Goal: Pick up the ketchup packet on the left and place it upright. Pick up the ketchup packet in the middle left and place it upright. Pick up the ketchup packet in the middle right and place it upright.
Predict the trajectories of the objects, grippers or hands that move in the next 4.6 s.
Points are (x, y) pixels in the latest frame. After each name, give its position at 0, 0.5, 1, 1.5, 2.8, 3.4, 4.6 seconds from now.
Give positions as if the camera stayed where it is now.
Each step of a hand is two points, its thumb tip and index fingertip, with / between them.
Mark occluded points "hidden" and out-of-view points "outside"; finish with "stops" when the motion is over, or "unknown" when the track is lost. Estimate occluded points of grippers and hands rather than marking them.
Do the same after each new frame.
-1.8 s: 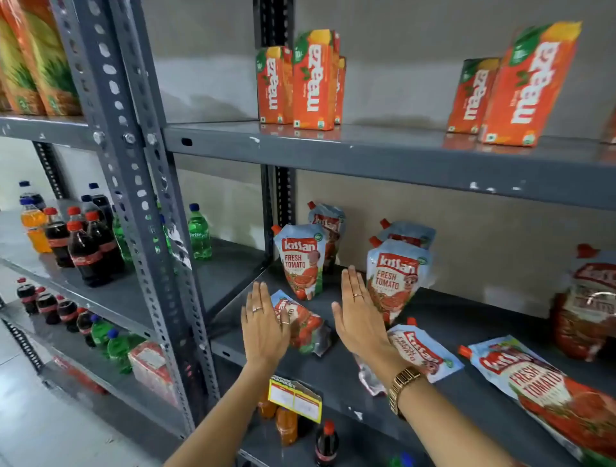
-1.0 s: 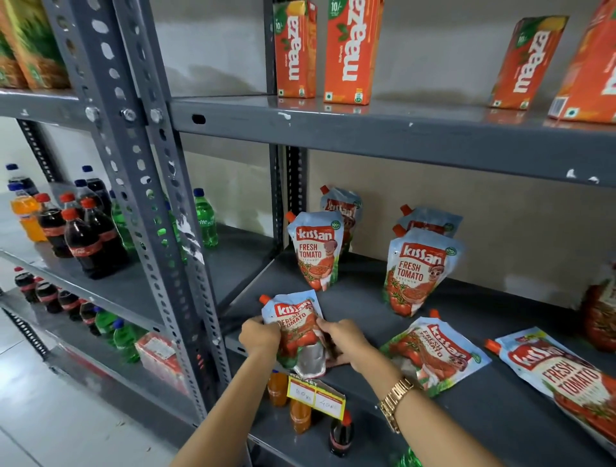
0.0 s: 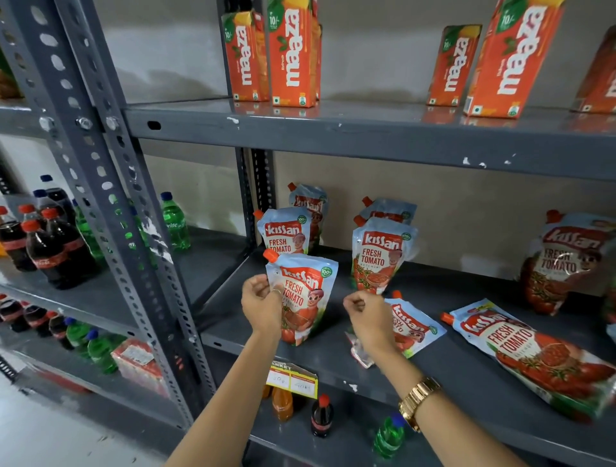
small Kissan ketchup pouch: (406, 329) (406, 329) (402, 349) (412, 314) (407, 313) stops
large Kissan ketchup pouch: (529, 354) (529, 354) (529, 354) (529, 354) (529, 354) (521, 370) (563, 358)
left hand: (277, 286)/(269, 279) (342, 299)/(339, 301) (388, 353)/(378, 359) (377, 334)/(384, 323) (513, 377)/(509, 382) (519, 373)/(507, 375) (550, 357)/(551, 328)
right hand: (348, 302)/(342, 303) (415, 332)/(417, 328) (409, 341)/(419, 350) (421, 324)/(426, 320) (582, 351)/(579, 353) (568, 372)/(564, 386) (572, 398)/(581, 351)

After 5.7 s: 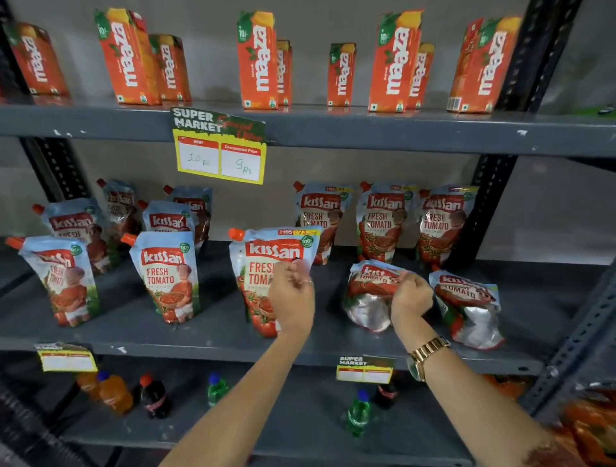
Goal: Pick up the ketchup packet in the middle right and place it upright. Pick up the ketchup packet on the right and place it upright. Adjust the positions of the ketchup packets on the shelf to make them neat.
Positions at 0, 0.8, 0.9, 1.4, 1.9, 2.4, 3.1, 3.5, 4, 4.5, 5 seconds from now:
large Kissan ketchup pouch: (372, 294) (376, 307) (376, 307) (382, 284) (381, 272) stops
large Kissan ketchup pouch: (468, 308) (468, 308) (468, 308) (468, 308) (468, 308) (468, 308) (472, 314) (466, 327) (514, 285) (501, 283) (483, 284)
left hand: (309, 273)/(307, 270) (367, 298)/(355, 308) (361, 293)/(353, 305) (357, 281)/(361, 273) (349, 267)/(341, 263) (406, 275)/(405, 276) (464, 315)/(450, 320) (441, 304)/(436, 310) (481, 286)/(489, 278) (477, 299)/(466, 295) (459, 303)/(449, 303)
right hand: (411, 279)/(403, 280) (399, 294)/(401, 309) (396, 294)/(396, 308) (399, 281)/(395, 274) (420, 278)/(413, 274) (486, 283)/(478, 278) (480, 320)/(481, 320) (481, 319)/(477, 321) (534, 290)/(531, 282) (524, 298)/(494, 299) (501, 305)/(484, 305)

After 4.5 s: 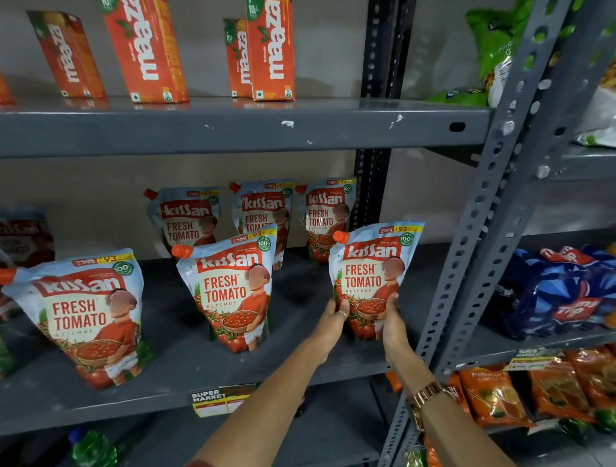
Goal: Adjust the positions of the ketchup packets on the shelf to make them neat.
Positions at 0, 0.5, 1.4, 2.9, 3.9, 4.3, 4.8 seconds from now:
large Kissan ketchup pouch: (87, 319) (87, 319) (87, 319) (97, 319) (139, 312) stops
large Kissan ketchup pouch: (231, 290) (231, 290) (237, 290) (271, 297) stops
large Kissan ketchup pouch: (371, 279) (350, 284) (353, 285) (353, 285) (353, 285) (353, 285) hidden
left hand: (347, 300)/(344, 295) (328, 308)/(326, 306) (223, 329)/(215, 312) (84, 350)/(72, 352) (129, 344)/(123, 328) (17, 361)/(14, 361) outside
right hand: (391, 292)/(370, 295) (369, 303)/(360, 303) (252, 321)/(255, 307) (137, 342)/(155, 316) (171, 350)/(184, 332) (113, 388)/(109, 371) (19, 374)/(46, 341)

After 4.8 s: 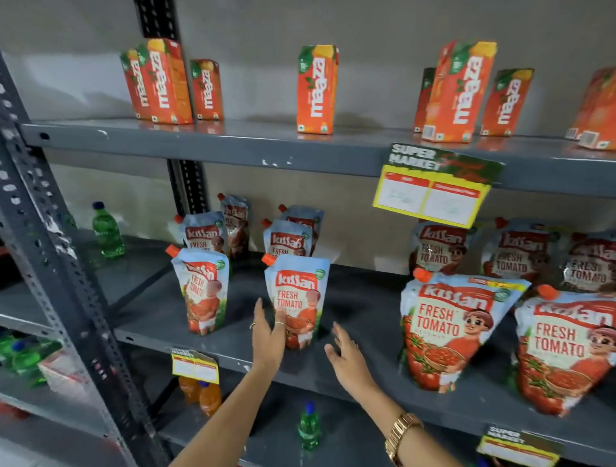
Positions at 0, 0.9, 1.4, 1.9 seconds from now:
small Kissan ketchup pouch: (295, 299) (267, 298) stops
left hand: (281, 309)/(261, 299) (251, 307)/(253, 311) (197, 305)/(212, 316) (185, 299)/(187, 299)
right hand: (326, 345)/(334, 322) (279, 328)/(281, 322) (259, 334)/(259, 325) (212, 333)/(231, 306)

